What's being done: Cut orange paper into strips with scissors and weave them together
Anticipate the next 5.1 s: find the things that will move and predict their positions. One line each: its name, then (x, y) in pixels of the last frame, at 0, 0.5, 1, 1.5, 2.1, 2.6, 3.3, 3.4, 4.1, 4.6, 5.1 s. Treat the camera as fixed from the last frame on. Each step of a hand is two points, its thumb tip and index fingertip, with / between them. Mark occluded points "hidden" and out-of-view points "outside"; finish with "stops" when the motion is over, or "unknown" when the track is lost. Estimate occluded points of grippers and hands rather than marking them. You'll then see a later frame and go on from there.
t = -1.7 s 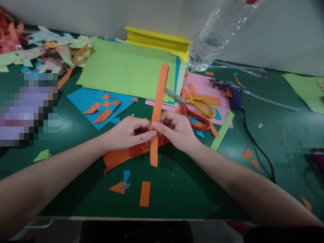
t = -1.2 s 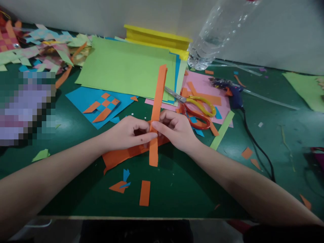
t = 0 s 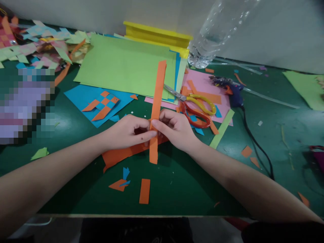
long orange paper strip: (156, 110) (156, 110) (163, 105) (165, 106) (166, 105) (166, 104) (167, 104) (167, 103) (164, 104) (163, 104) (162, 105)
left hand: (156, 134)/(144, 141) (156, 133)/(145, 142) (155, 129)/(142, 135) (156, 127)/(137, 133) (156, 129)/(138, 134) (156, 131)/(139, 137) (157, 133)/(143, 140) (156, 133)/(142, 139) (157, 138)/(144, 142) stops
right hand: (149, 122)/(162, 127) (149, 122)/(161, 128) (154, 118)/(162, 125) (157, 113)/(164, 122) (159, 110)/(165, 120) (160, 108)/(167, 119) (162, 106)/(168, 118) (162, 106)/(168, 118) (159, 107)/(166, 119) (158, 109)/(164, 120) (157, 110)/(163, 120)

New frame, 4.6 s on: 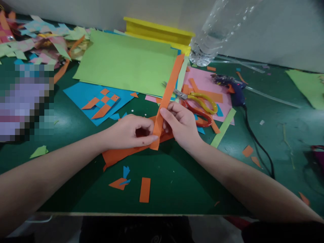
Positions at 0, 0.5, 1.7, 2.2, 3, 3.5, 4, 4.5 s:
long orange paper strip: (165, 103) (163, 103) (162, 104) (162, 103) (166, 102) (164, 106) (159, 117) (159, 118)
left hand: (157, 138)/(145, 140) (157, 137)/(145, 141) (157, 136)/(147, 142) (157, 135)/(147, 141) (156, 129)/(139, 134) (155, 128)/(138, 133) (153, 128)/(134, 133) (156, 126)/(136, 132)
right hand: (159, 107)/(165, 118) (158, 108)/(165, 118) (158, 109)/(162, 119) (157, 109)/(162, 119) (158, 113)/(163, 121) (157, 112)/(165, 123) (157, 112)/(158, 119) (159, 109)/(160, 118)

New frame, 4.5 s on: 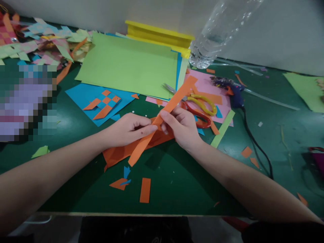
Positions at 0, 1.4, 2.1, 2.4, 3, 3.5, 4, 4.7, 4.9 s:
long orange paper strip: (159, 119) (141, 141) (139, 142) (138, 142) (143, 139) (149, 132) (157, 124) (164, 118) (170, 114)
right hand: (160, 111)/(160, 119) (157, 114)/(160, 122) (170, 103)/(154, 120) (172, 104)/(157, 121) (155, 116)/(157, 127) (156, 116)/(158, 126) (164, 107)/(164, 123) (157, 112)/(159, 126) (161, 109)/(162, 124)

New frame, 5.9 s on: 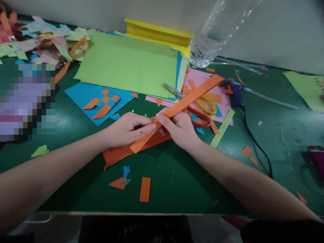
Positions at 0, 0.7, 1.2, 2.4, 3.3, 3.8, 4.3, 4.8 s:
long orange paper strip: (171, 112) (170, 113) (179, 106) (222, 99) (228, 85) (154, 78) (114, 114) (126, 106)
left hand: (156, 126)/(137, 132) (155, 127)/(136, 132) (156, 123)/(140, 135) (157, 123)/(145, 138) (151, 103)/(147, 131) (150, 108)/(147, 128) (155, 144)/(147, 146) (154, 133)/(160, 137)
right hand: (154, 115)/(157, 126) (153, 116)/(157, 126) (164, 105)/(164, 118) (163, 112)/(161, 123) (171, 114)/(159, 115) (163, 118)/(154, 122) (149, 124)/(148, 127) (153, 124)/(143, 118)

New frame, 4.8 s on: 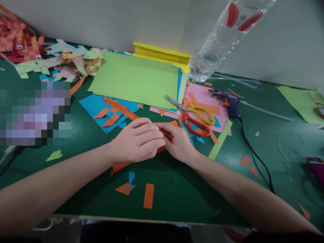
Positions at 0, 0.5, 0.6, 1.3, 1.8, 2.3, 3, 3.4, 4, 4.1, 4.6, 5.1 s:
long orange paper strip: (134, 117) (130, 117) (130, 117) (135, 132) (135, 133) (135, 135) stops
left hand: (159, 142)/(163, 145) (152, 130)/(163, 128) (152, 129)/(162, 128) (151, 128)/(157, 129) (152, 127)/(152, 128) (151, 126)/(151, 130) (153, 130)/(152, 131) stops
right hand: (157, 134)/(148, 128) (158, 134)/(159, 138) (158, 134)/(158, 138) (161, 126)/(164, 119) (161, 125)/(163, 118) (161, 125)/(163, 117) (165, 124)/(165, 117) (163, 125)/(163, 119) (161, 126)/(161, 119) (161, 127)/(161, 119) (160, 127)/(161, 119) (159, 129)/(157, 124)

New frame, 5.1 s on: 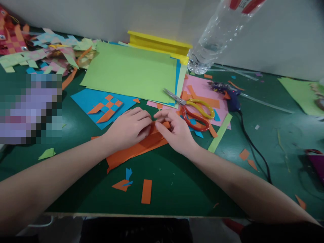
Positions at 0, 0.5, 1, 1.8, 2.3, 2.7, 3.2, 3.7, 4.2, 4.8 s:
left hand: (149, 126)/(149, 127) (149, 126)/(149, 126) (150, 127)/(151, 126) (154, 129)/(152, 126) (151, 131)/(162, 131) (155, 133)/(165, 132) (154, 133)/(160, 128) (155, 133)/(156, 128) (154, 131)/(155, 128) (154, 130)/(154, 129)
right hand: (157, 124)/(154, 119) (156, 125)/(153, 122) (167, 117)/(164, 116) (176, 118)/(172, 118) (197, 116)/(197, 108) (191, 119)/(190, 111) (192, 117)/(194, 106) (192, 115)/(194, 105) (203, 112)/(197, 110) (188, 119)/(189, 109)

